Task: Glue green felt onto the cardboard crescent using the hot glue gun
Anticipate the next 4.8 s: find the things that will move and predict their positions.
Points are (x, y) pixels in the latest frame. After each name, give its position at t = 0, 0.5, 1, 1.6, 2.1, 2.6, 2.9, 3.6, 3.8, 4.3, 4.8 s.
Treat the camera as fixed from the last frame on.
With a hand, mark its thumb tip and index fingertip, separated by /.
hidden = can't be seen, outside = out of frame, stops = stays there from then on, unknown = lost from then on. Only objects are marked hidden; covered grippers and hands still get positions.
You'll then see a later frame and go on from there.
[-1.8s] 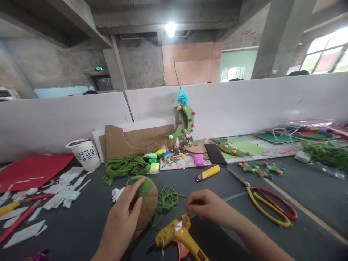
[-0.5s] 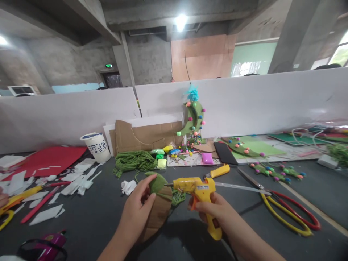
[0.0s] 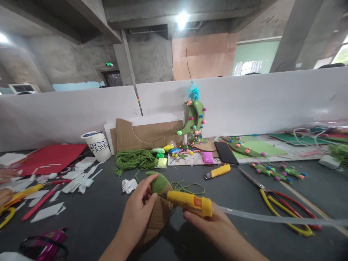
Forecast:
cardboard crescent with green-wrapped tip: (160, 207) (162, 212) (162, 212) (163, 208) (147, 198) (171, 219) (175, 222) (179, 226) (180, 227) (181, 232) (176, 233)
yellow hot glue gun: (193, 204) (190, 209) (189, 211) (197, 197) (181, 229) (198, 235) stops
left hand: (154, 193)/(157, 177) (157, 196)/(160, 179) (157, 197)/(160, 179) (156, 196)/(160, 179) (140, 184)/(143, 169) (162, 206)/(170, 187) (164, 212)/(175, 191) (165, 216)/(178, 195) (167, 218)/(179, 197) (173, 215)/(179, 199) (172, 217)/(177, 202)
right hand: (187, 214)/(183, 205) (186, 218)/(192, 224) (187, 218)/(194, 226) (192, 201)/(194, 206) (190, 246)/(194, 253) (187, 220)/(184, 199) (195, 214)/(193, 219) (191, 208)/(188, 212) (193, 209)/(189, 215) (192, 215)/(192, 218) (189, 222)/(189, 224)

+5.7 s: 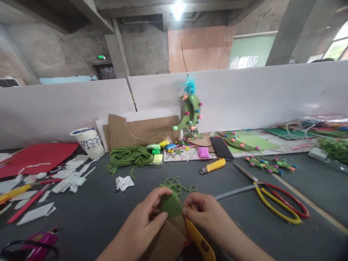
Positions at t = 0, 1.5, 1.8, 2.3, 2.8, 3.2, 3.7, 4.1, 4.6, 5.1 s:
cardboard crescent with green-wrapped tip: (171, 229) (169, 232) (172, 233) (172, 233) (180, 217) (179, 217) (178, 220) (178, 225) (171, 213) (159, 188)
loose green yarn strand: (173, 186) (173, 187) (174, 187) (174, 187) (166, 186) (166, 186) (170, 182) (179, 187) (178, 187) (173, 193)
left hand: (163, 214)/(173, 196) (168, 210)/(169, 207) (167, 208)/(168, 205) (163, 204)/(168, 203) (171, 207)/(171, 210) (168, 204)/(165, 214) (172, 206)/(169, 187) (166, 216)/(177, 203) (158, 205)/(167, 194) (143, 185)/(146, 173)
right hand: (186, 214)/(187, 216) (178, 235)/(179, 243) (180, 226)/(181, 233) (184, 221)/(181, 216) (190, 206)/(193, 210) (188, 207)/(191, 210) (187, 210)/(189, 214) (187, 215)/(189, 218) (189, 210)/(184, 204) (197, 192)/(196, 195)

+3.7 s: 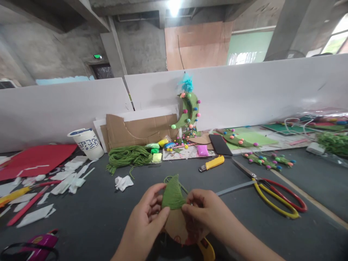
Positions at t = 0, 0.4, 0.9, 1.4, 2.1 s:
cardboard crescent with green-wrapped tip: (177, 218) (176, 223) (170, 212) (158, 187) (150, 180)
yellow hot glue gun: (205, 247) (205, 247) (205, 247) (205, 247) (170, 218)
loose green yarn strand: (168, 181) (178, 185) (176, 186) (171, 191) (171, 191)
left hand: (170, 205)/(168, 186) (165, 214)/(176, 201) (157, 204)/(165, 192) (141, 185)/(144, 173) (135, 181)/(136, 169)
right hand: (186, 208)/(188, 212) (186, 213)/(188, 216) (188, 208)/(182, 202) (196, 189)/(195, 193) (189, 234)/(182, 215)

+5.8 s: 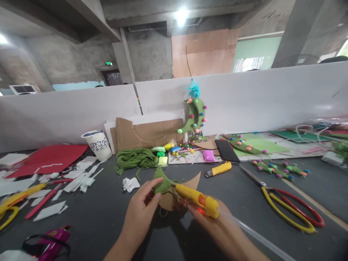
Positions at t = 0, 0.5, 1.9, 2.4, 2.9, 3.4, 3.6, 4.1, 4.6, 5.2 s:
cardboard crescent with green-wrapped tip: (171, 196) (160, 182) (181, 223) (182, 226) (181, 224) (182, 228) (183, 231) (183, 233) (185, 236) (183, 238)
yellow hot glue gun: (198, 200) (183, 228) (199, 234) stops
loose green yarn strand: (178, 181) (178, 181) (183, 188) stops
left hand: (159, 193)/(162, 181) (145, 182)/(145, 171) (165, 210)/(174, 197) (168, 212)/(177, 199) (164, 210)/(172, 196) (165, 210)/(175, 199) (168, 208)/(176, 199) (169, 209)/(176, 199) (169, 212)/(176, 202) (169, 212)/(176, 201)
right hand: (192, 202)/(186, 204) (190, 247)/(187, 248) (193, 209)/(189, 214) (200, 217)/(187, 214) (197, 212)/(192, 214) (197, 215)/(193, 219) (195, 216)/(193, 218) (196, 217)/(189, 220) (198, 221)/(188, 223) (198, 222)/(189, 225)

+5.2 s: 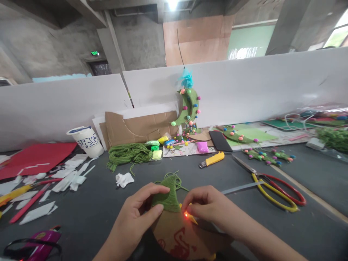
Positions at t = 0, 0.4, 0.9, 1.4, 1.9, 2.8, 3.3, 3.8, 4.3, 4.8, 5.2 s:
cardboard crescent with green-wrapped tip: (176, 231) (174, 231) (175, 230) (173, 228) (170, 229) (170, 226) (170, 226) (171, 226) (173, 227) (156, 207) (143, 186)
yellow hot glue gun: (189, 217) (189, 217) (189, 217) (189, 217) (189, 217) (189, 217) (189, 217) (189, 217) (189, 217) (189, 217) (180, 219)
loose green yarn strand: (177, 181) (178, 181) (175, 179) (173, 175) (169, 177) (171, 176) (171, 176) (176, 178) (174, 178) (171, 186) (171, 186)
left hand: (161, 205)/(168, 195) (160, 206)/(167, 195) (166, 208)/(172, 197) (168, 202)/(171, 189) (165, 199)/(169, 187) (166, 199)/(171, 187) (169, 204)/(172, 187) (169, 207)/(165, 188) (174, 209)/(169, 196) (152, 187)/(146, 178) (138, 175)/(129, 172)
right hand: (191, 213)/(182, 216) (185, 214)/(181, 219) (190, 213)/(186, 216) (185, 213)/(184, 215) (185, 214)/(185, 216) (185, 213)/(184, 216) (185, 214)/(183, 217) (180, 214)/(181, 218) (185, 215)/(183, 220) (199, 177)/(193, 172) (189, 229)/(195, 225)

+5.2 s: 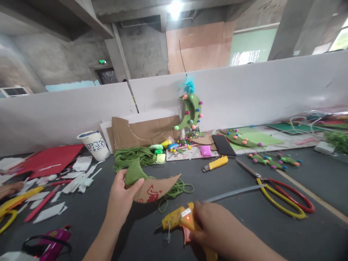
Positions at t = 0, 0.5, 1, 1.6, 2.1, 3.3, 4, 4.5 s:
cardboard crescent with green-wrapped tip: (148, 188) (142, 183) (161, 197) (169, 203) (157, 190) (161, 196) stops
yellow hot glue gun: (184, 220) (175, 212) (197, 183) (198, 186) (195, 193) (190, 205) (188, 208) (188, 208)
left hand: (143, 177)/(135, 174) (138, 176)/(129, 173) (155, 185)/(150, 177) (165, 195)/(160, 189) (153, 183)/(147, 177) (156, 186)/(150, 179) stops
right hand: (193, 232)/(199, 229) (193, 227)/(184, 219) (192, 195)/(191, 195) (187, 198)/(180, 192) (187, 203)/(188, 203) (183, 212)/(196, 220) stops

